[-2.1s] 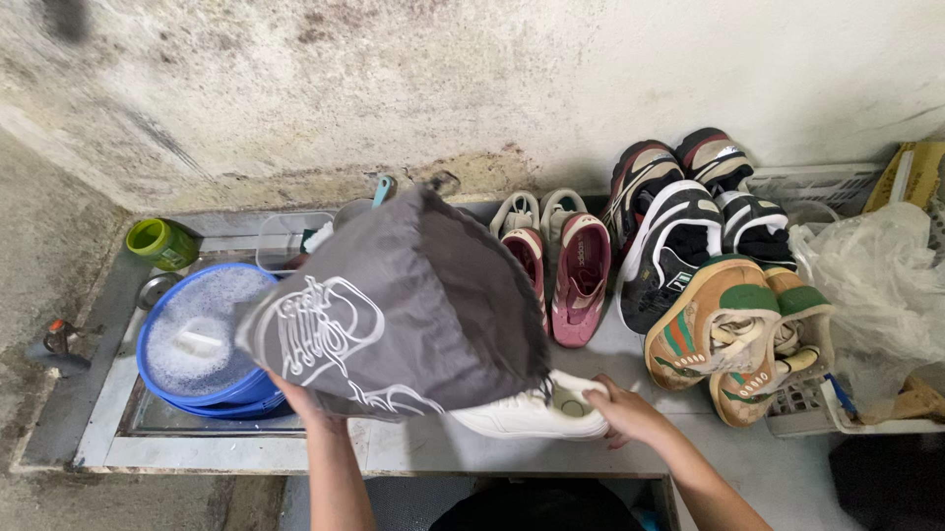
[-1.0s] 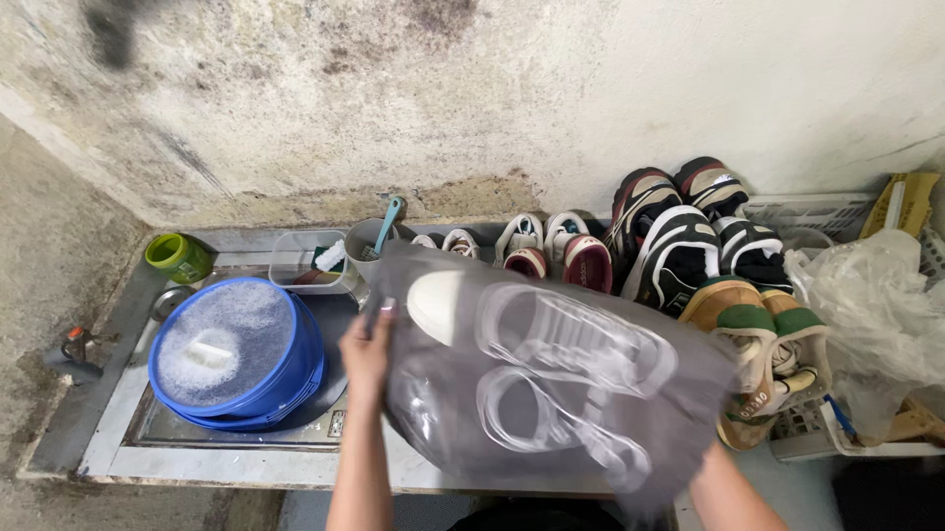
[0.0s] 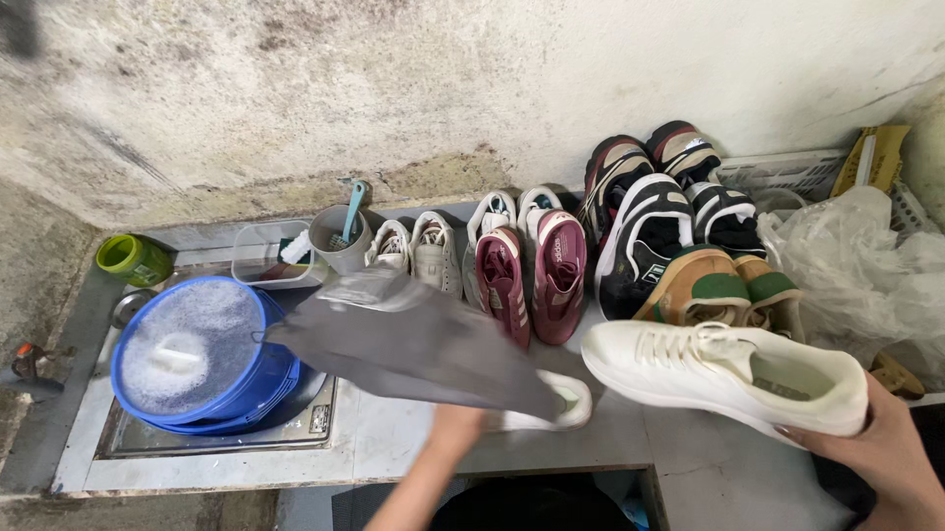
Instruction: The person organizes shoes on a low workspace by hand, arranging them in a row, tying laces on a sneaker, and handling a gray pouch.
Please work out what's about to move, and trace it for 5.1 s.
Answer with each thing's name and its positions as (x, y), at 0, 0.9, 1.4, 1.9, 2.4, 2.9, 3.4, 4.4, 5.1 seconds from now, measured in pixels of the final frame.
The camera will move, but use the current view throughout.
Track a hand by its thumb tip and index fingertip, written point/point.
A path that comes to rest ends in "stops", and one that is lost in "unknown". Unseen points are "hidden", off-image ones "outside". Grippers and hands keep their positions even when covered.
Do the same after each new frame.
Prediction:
gray shoe pouch with sneaker print: (411, 342) (418, 321) (398, 294) (591, 284) (703, 246) (754, 242) (939, 219) outside (726, 220)
cream-white laced sneaker: (723, 376) (616, 411) (579, 402) stops
left hand: (486, 384)/(484, 358) (461, 441)/(469, 407) (357, 303)/(355, 272) (389, 288)/(411, 258) (432, 261)/(496, 275) (545, 194)/(506, 165) (588, 189)/(586, 169) (608, 225)/(615, 216) (441, 357)/(420, 339)
right hand: (797, 433)/(814, 378) (664, 452)/(668, 385) (656, 419)/(660, 361) (764, 333)/(678, 286) (827, 183)/(803, 156) (903, 177)/outside outside outside (739, 374)/(739, 351)

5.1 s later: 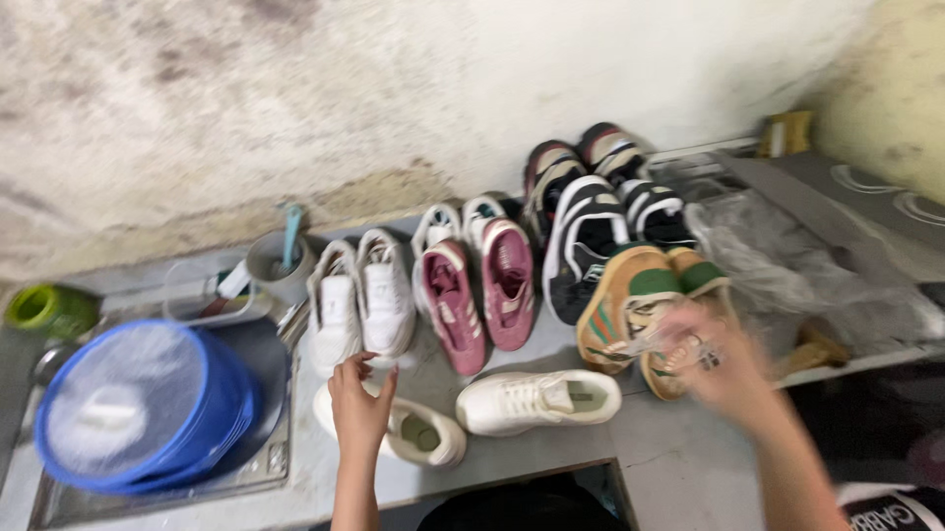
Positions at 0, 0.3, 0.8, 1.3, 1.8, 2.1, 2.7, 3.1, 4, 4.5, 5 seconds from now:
cream-white laced sneaker: (537, 401) (518, 399) (494, 398) (475, 399) (469, 403) (479, 403) (478, 396) (479, 400) (477, 409) (474, 407) (479, 401)
cream-white laced sneaker: (396, 425) (384, 421) (372, 427) (350, 435) (329, 436) stops
left hand: (395, 374)/(372, 359) (391, 415)/(347, 409) (344, 426)/(318, 427) (345, 441)/(344, 399) (491, 383)/(469, 368) (485, 382)/(479, 381) (475, 369)/(483, 371) (446, 363)/(458, 358) (425, 394)/(397, 382) (447, 387)/(457, 376) (493, 437)/(481, 415)
right hand: (678, 357)/(676, 335) (560, 376)/(544, 359) (528, 381)/(515, 370) (518, 376)/(507, 361) (509, 386)/(500, 367) (512, 382)/(502, 367) (511, 377)/(505, 367) (510, 380)/(505, 370) (510, 385)/(504, 378) (497, 422)/(501, 403) (505, 418)/(503, 408)

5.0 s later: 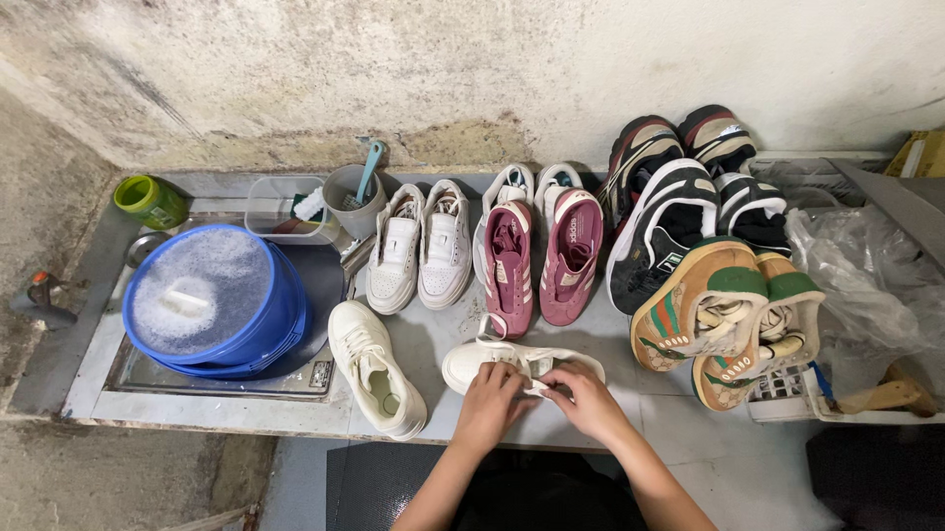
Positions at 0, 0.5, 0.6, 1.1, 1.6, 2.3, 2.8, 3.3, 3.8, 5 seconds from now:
cream-white laced sneaker: (523, 370) (520, 368) (522, 371) (522, 372) (519, 372) (531, 373) (547, 369) (540, 371) (565, 378) (575, 386)
left hand: (531, 408)/(524, 384) (518, 396)/(509, 388) (515, 392)/(516, 390) (536, 389)/(530, 370) (411, 347)/(421, 346) (496, 384)/(486, 361) (552, 337)/(561, 310) (521, 410)/(508, 350) (547, 385)/(539, 355) (565, 378)/(569, 362)
right hand: (545, 393)/(545, 383) (547, 386)/(546, 376) (545, 384)/(547, 375) (545, 387)/(548, 378) (543, 388)/(546, 382) (621, 354)/(617, 353) (590, 387)/(613, 371) (572, 393)/(570, 376) (613, 344)/(619, 326) (598, 389)/(603, 381)

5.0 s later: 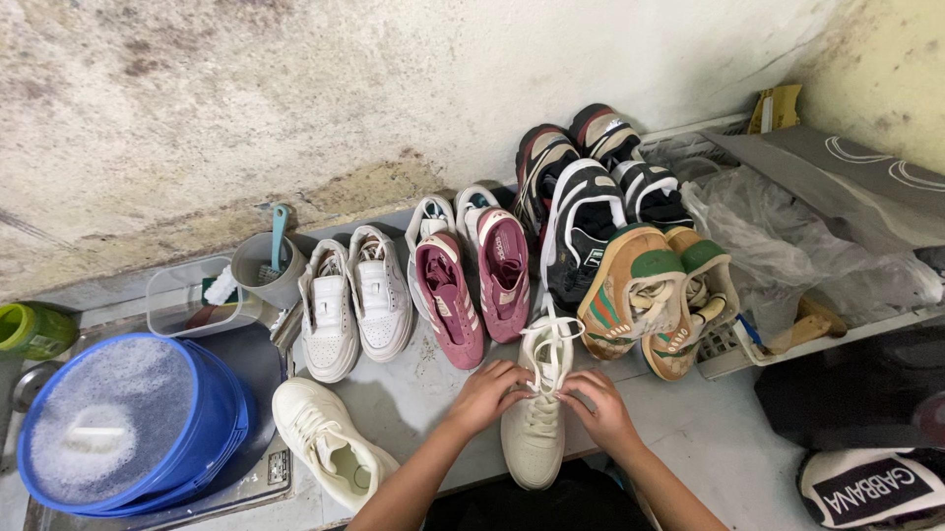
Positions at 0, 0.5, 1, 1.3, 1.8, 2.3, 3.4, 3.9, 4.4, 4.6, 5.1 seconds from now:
left hand: (528, 397)/(527, 380) (527, 406)/(529, 397) (528, 405)/(528, 395) (530, 413)/(526, 401) (506, 427)/(512, 410) (504, 403)/(495, 403) (429, 405)/(432, 414) (496, 331)/(499, 339) (529, 418)/(527, 393) (530, 416)/(529, 395) (538, 424)/(538, 410)
right hand: (561, 398)/(563, 390) (561, 418)/(567, 411) (561, 414)/(569, 407) (567, 431)/(573, 417) (589, 423)/(602, 423) (609, 397)/(620, 407) (645, 402)/(663, 418) (609, 335)/(603, 336) (563, 430)/(565, 413) (555, 420)/(558, 406) (570, 429)/(573, 419)

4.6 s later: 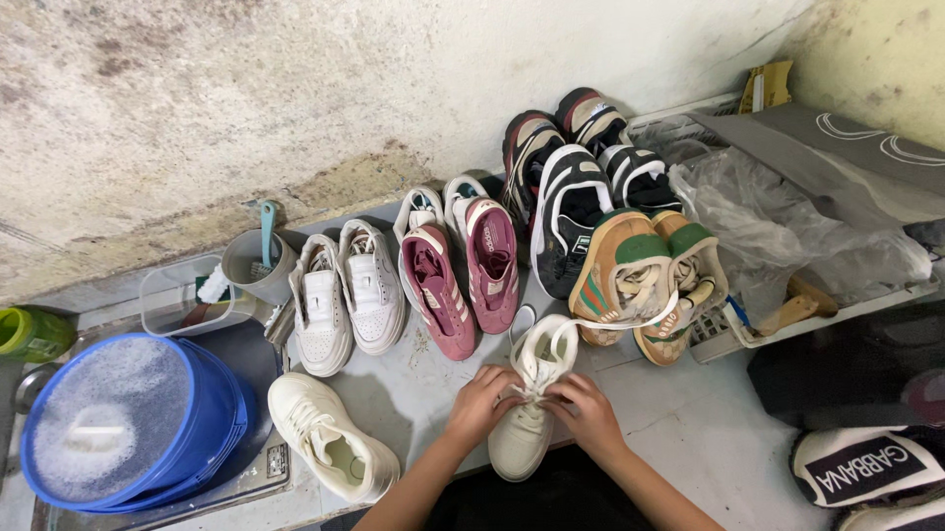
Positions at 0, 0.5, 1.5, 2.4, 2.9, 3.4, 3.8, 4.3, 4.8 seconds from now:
left hand: (521, 404)/(520, 384) (529, 412)/(529, 398) (521, 430)/(513, 414) (504, 388)/(487, 397) (466, 392)/(453, 406) (439, 434)/(434, 435) (413, 440)/(403, 440) (394, 430)/(399, 431) (520, 401)/(511, 384)
right hand: (546, 407)/(549, 393) (561, 416)/(563, 406) (571, 432)/(582, 423) (601, 389)/(613, 400) (624, 397)/(646, 419) (676, 412)/(700, 438) (681, 418)/(720, 435) (672, 407)/(695, 428) (566, 409)/(565, 395)

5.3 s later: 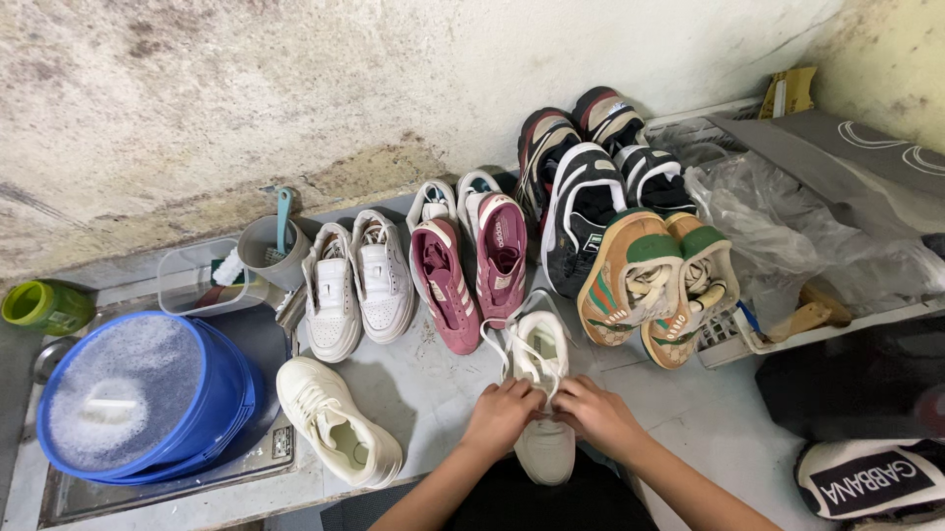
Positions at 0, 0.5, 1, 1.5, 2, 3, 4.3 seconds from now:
left hand: (535, 416)/(536, 402) (542, 426)/(544, 417) (544, 419)/(546, 405) (547, 431)/(542, 418) (545, 426)/(535, 412) (509, 433)/(511, 414) (461, 407)/(460, 406)
right hand: (559, 420)/(557, 407) (557, 435)/(552, 422) (568, 432)/(566, 424) (563, 433)/(567, 423) (562, 434)/(569, 424) (617, 451)/(620, 450) (741, 401)/(748, 437)

